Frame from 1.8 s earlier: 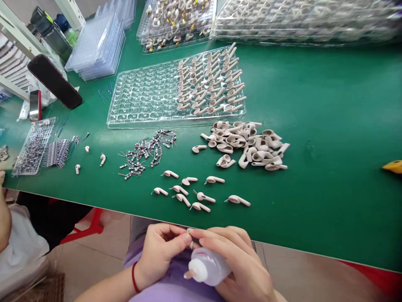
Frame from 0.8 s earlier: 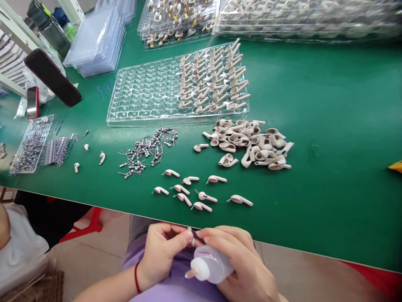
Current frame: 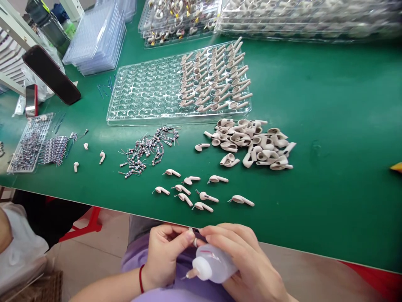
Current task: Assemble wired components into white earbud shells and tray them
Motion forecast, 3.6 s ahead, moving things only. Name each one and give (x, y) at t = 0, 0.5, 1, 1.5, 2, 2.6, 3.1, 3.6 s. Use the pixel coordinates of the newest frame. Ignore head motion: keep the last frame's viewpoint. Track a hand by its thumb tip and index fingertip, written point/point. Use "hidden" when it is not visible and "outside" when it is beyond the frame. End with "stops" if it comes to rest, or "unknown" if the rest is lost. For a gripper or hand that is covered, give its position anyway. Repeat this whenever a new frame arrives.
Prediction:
translucent glue bottle with needle tip: (214, 263) (226, 281) (248, 294) (255, 292) (372, 239) (379, 240) (370, 233) (318, 212)
white wired earbud shell: (193, 236) (195, 245) (206, 249) (210, 247) (178, 104) (188, 105) stops
left hand: (197, 232)/(195, 236) (196, 244)/(197, 243) (193, 249)/(204, 248) (196, 246)/(207, 244) (177, 105)/(177, 107) (184, 116)/(185, 117) (216, 171)/(212, 173) (204, 179)/(207, 180)
right hand: (213, 243)/(205, 240) (214, 248)/(215, 254) (218, 254)/(233, 264) (228, 252)/(245, 263) (296, 218)/(316, 208) (300, 216)/(341, 209) (300, 213)/(328, 207) (282, 211)/(303, 193)

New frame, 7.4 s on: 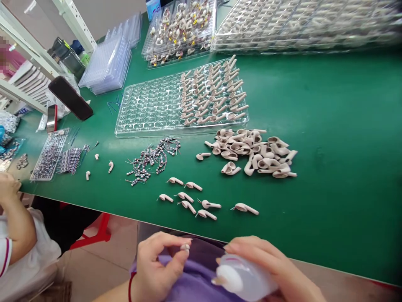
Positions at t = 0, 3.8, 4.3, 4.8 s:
white wired earbud shell: (185, 248) (172, 78) stops
left hand: (184, 249)/(186, 245) (175, 114)/(176, 115) (194, 185)/(189, 183) (188, 189)/(188, 192)

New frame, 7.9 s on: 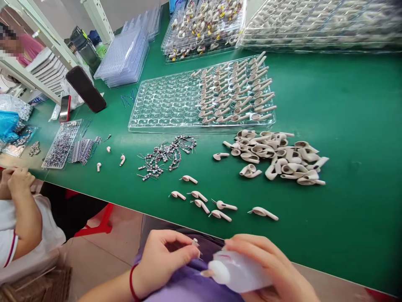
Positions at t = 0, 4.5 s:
white wired earbud shell: (196, 244) (195, 78)
white wired earbud shell: (189, 179) (210, 232)
left hand: (199, 251)/(198, 251) (205, 230)/(210, 230)

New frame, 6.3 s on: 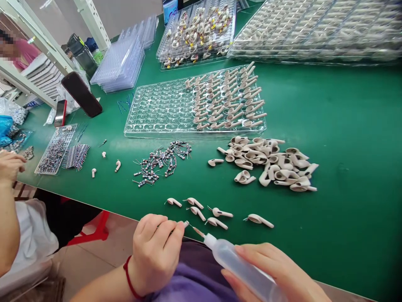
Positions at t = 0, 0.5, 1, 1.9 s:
translucent glue bottle with needle tip: hidden hidden (234, 280) (210, 271)
white wired earbud shell: (186, 224) (186, 224) (190, 250) (191, 244)
left hand: (178, 228)/(186, 226) (178, 228)/(186, 226) (195, 257)/(191, 255) (195, 247)/(193, 255)

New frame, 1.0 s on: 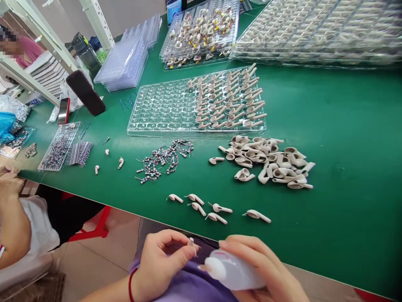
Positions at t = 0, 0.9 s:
translucent glue bottle with needle tip: (234, 270) (210, 263)
left hand: (196, 250)/(192, 248) (196, 240)/(194, 249)
right hand: (231, 261)/(220, 248) (220, 251)/(205, 248)

